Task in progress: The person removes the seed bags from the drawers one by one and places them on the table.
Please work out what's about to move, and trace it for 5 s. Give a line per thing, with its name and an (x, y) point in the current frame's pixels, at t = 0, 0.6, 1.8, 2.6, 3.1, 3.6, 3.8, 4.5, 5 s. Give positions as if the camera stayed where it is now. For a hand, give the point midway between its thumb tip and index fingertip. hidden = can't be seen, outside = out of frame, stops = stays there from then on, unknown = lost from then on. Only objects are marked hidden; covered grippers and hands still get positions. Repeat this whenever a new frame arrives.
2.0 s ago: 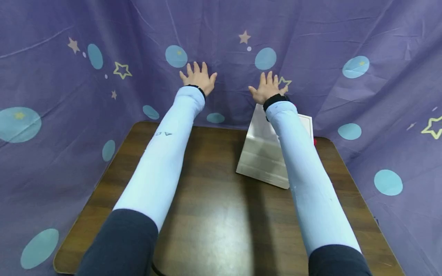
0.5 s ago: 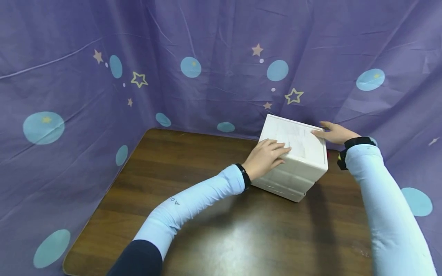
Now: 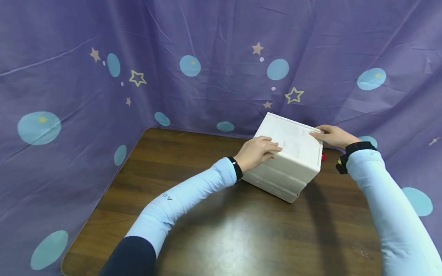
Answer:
white three-drawer cabinet: (285, 158) (271, 155) (268, 147) (257, 144) (249, 137) (249, 134) (249, 133) (248, 128) (248, 128)
left hand: (284, 154) (265, 147) (279, 160) (247, 147) (229, 138) (229, 136) (229, 135) (229, 126) (227, 119)
right hand: (318, 131) (312, 136) (313, 136) (289, 148) (272, 145) (271, 142) (271, 141) (270, 139) (253, 153)

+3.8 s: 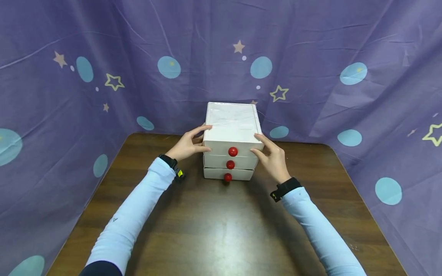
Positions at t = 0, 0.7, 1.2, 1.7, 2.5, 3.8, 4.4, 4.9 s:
white drawer with red knob: (233, 150) (233, 150) (233, 150) (231, 147) (233, 163) (233, 170) stops
left hand: (214, 138) (214, 129) (212, 121) stops
right hand: (257, 142) (256, 140) (240, 156) (232, 149) (232, 182) (244, 200) (243, 174) (243, 170)

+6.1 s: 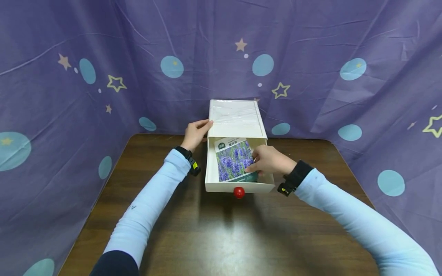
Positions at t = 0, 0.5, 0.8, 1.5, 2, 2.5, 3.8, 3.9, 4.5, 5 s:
lavender seed packet: (235, 160) (239, 161) (246, 161) (301, 138) (329, 152) hidden (326, 167) (326, 167) (328, 167) (341, 168)
right hand: (253, 168) (259, 169) (269, 169) (322, 152) (350, 165) unknown

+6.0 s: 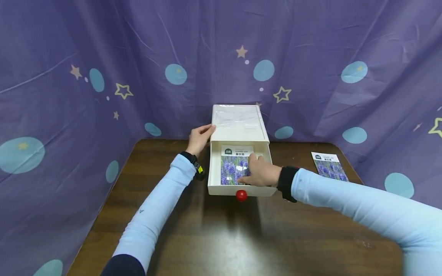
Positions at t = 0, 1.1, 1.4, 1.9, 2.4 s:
lavender seed packet: (236, 165) (229, 163) (228, 164) (235, 164) (252, 167)
right hand: (249, 172) (250, 172) (247, 182) (255, 168) (284, 173)

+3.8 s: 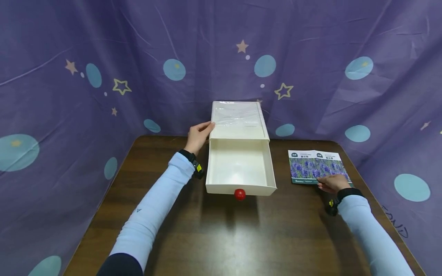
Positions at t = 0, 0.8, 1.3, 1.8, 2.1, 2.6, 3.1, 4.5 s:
right hand: (323, 181) (329, 181) (330, 183) (332, 179) (331, 179) (330, 181) (328, 181) (242, 203)

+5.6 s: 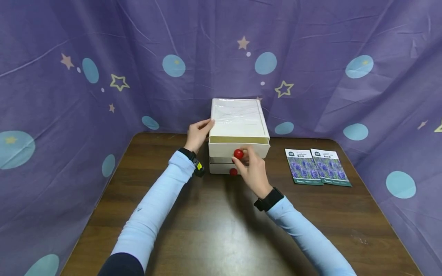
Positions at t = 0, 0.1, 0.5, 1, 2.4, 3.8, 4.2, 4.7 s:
white drawer with red knob: (229, 160) (229, 160) (229, 160) (229, 160) (234, 158) (239, 170) (239, 176) (239, 176)
right hand: (240, 155) (240, 152) (239, 147) (244, 157) (238, 160) (243, 185) (243, 198) (242, 202)

